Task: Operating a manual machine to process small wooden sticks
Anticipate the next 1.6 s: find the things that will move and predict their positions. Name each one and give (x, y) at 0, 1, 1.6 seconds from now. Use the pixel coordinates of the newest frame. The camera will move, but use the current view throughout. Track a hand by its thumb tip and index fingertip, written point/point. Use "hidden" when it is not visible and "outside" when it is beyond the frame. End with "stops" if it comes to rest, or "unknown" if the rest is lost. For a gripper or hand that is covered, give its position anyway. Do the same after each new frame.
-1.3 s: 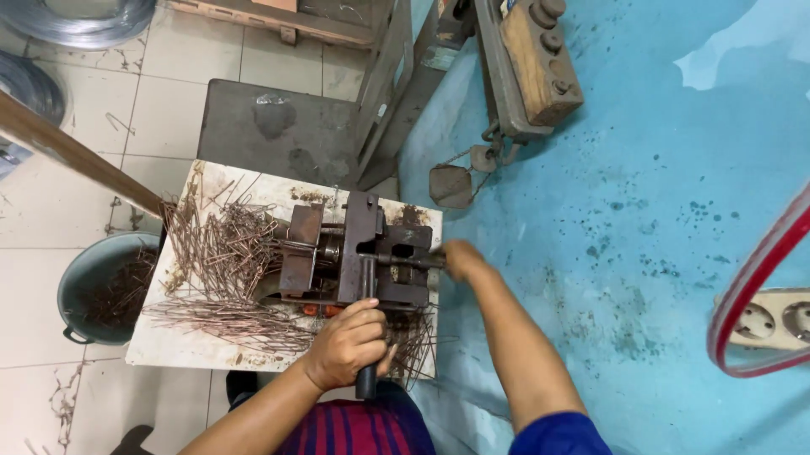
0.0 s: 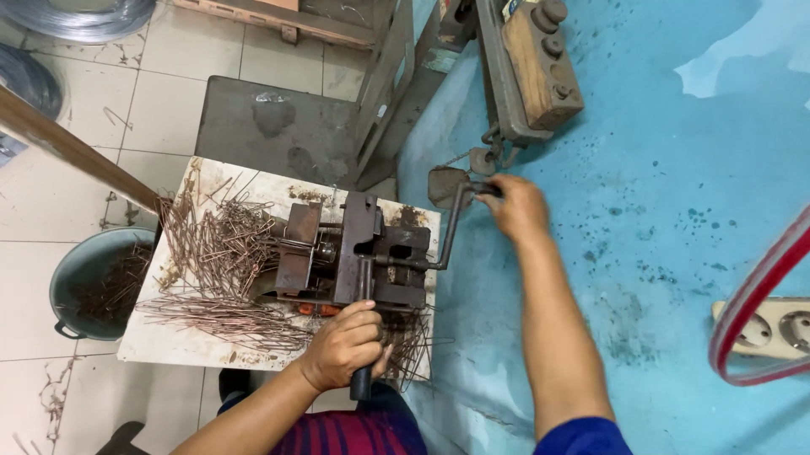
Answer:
metal crank handle: (452, 225) (471, 246) (456, 319)
black clamp lever: (363, 326) (366, 330) (384, 138)
left hand: (390, 345)/(368, 356) (395, 350)/(377, 354) (413, 141)/(392, 123)
right hand: (478, 197)/(487, 183) (497, 235)/(501, 222) (463, 373)/(472, 347)

